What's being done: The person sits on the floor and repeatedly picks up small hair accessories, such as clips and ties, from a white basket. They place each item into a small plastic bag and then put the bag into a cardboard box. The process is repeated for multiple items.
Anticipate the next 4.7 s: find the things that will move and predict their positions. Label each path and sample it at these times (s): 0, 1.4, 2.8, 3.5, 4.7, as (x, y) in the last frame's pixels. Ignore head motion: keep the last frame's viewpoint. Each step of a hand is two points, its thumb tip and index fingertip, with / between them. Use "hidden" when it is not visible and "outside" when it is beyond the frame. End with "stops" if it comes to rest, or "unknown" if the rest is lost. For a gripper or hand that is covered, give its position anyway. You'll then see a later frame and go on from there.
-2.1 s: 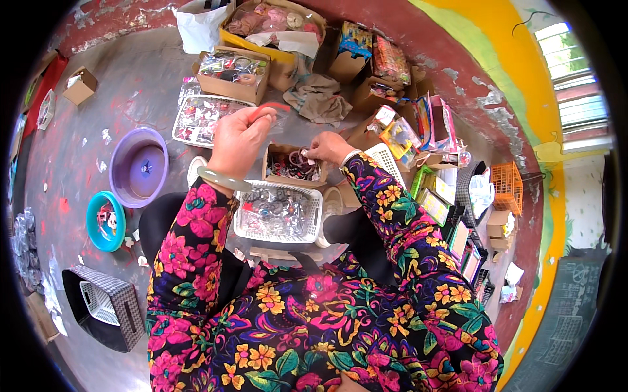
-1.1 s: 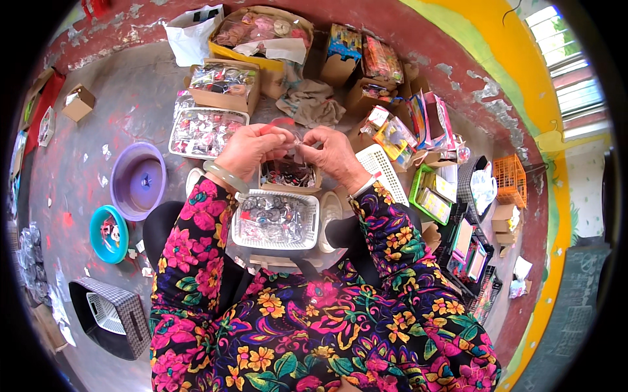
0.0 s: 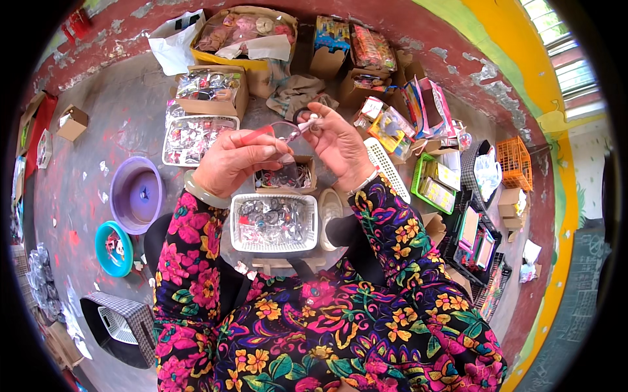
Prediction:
small clear plastic bag with red strip: (275, 140) (273, 134) (258, 124) (281, 149) (281, 152)
black hair tie with charm: (304, 120) (318, 121) (308, 123) (294, 142) (290, 148)
left hand: (267, 146)/(282, 147) (274, 136)/(282, 136) (263, 127)/(276, 127) (283, 151)/(287, 156) (291, 163)/(295, 155)
right hand: (318, 122)/(315, 106) (327, 123)/(323, 107) (308, 122)/(303, 117) (296, 145)/(288, 137) (296, 149)/(293, 147)

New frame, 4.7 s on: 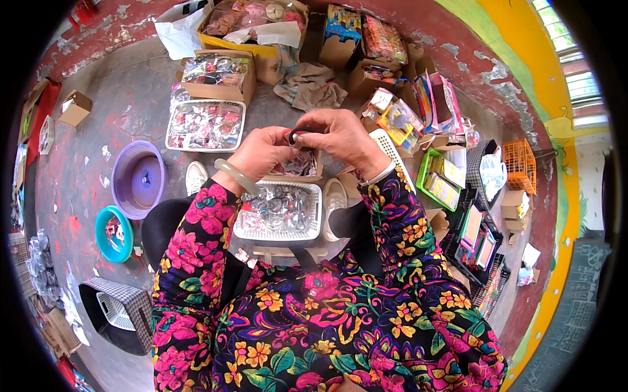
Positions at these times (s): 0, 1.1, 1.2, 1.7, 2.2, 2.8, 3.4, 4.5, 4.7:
left hand: (298, 150)/(303, 142) (300, 147)/(302, 141) (300, 146)/(302, 140) (301, 144)/(304, 138) (299, 147)/(301, 141) (299, 146)/(304, 141) (298, 136)/(302, 128) (298, 137)/(300, 123) (297, 135)/(300, 122)
right hand: (304, 137)/(301, 134) (303, 134)/(299, 128) (304, 132)/(302, 126) (305, 131)/(303, 125) (307, 135)/(301, 131) (305, 141)/(298, 138) (311, 126)/(309, 119) stops

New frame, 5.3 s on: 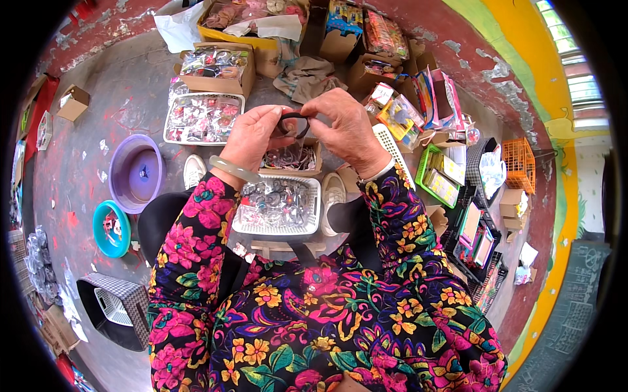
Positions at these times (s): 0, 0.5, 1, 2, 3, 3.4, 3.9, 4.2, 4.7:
small clear plastic bag with red strip: (289, 125) (288, 120) (286, 127) (288, 129) (294, 120) (294, 120) (291, 117) (289, 111) (289, 110)
left hand: (276, 108)/(291, 110) (278, 107)/(292, 109) (275, 105)/(292, 108) (281, 110)/(294, 110) (286, 119)/(294, 115) (284, 118)/(291, 118) (281, 112)/(290, 113) (276, 106)/(287, 105) (274, 103)/(287, 101)
right hand: (315, 120)/(310, 111) (313, 120)/(305, 113) (295, 126)/(290, 116) (301, 125)/(299, 124) (307, 115)/(304, 105) (306, 122)/(301, 104) (313, 110)/(312, 95) (300, 115)/(298, 109) (306, 107)/(299, 107)

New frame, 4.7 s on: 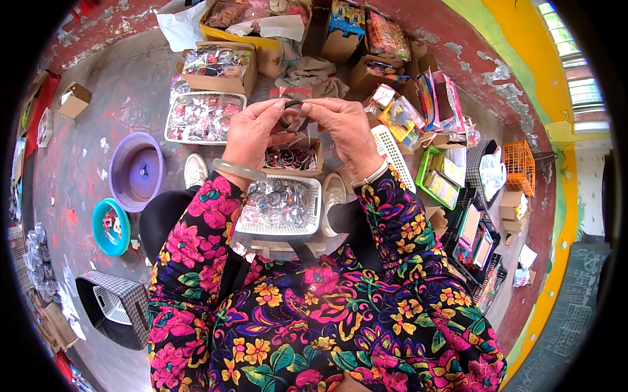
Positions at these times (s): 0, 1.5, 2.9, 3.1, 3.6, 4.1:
small clear plastic bag with red strip: (292, 110) (297, 105) (300, 103) (305, 109) (322, 116) (327, 178)
black hair tie with charm: (292, 116) (297, 117) (296, 118) (300, 126) (317, 125) (324, 186)
left hand: (278, 103)/(291, 101) (283, 106)/(291, 111) (300, 125)/(301, 121) (305, 132)/(301, 129) (311, 145)/(313, 139) (297, 185)/(301, 181)
right hand: (309, 107)/(303, 107) (309, 102)/(306, 103) (309, 101)/(304, 99) (305, 109)/(300, 109) (330, 107)/(326, 105) (341, 169)/(336, 166)

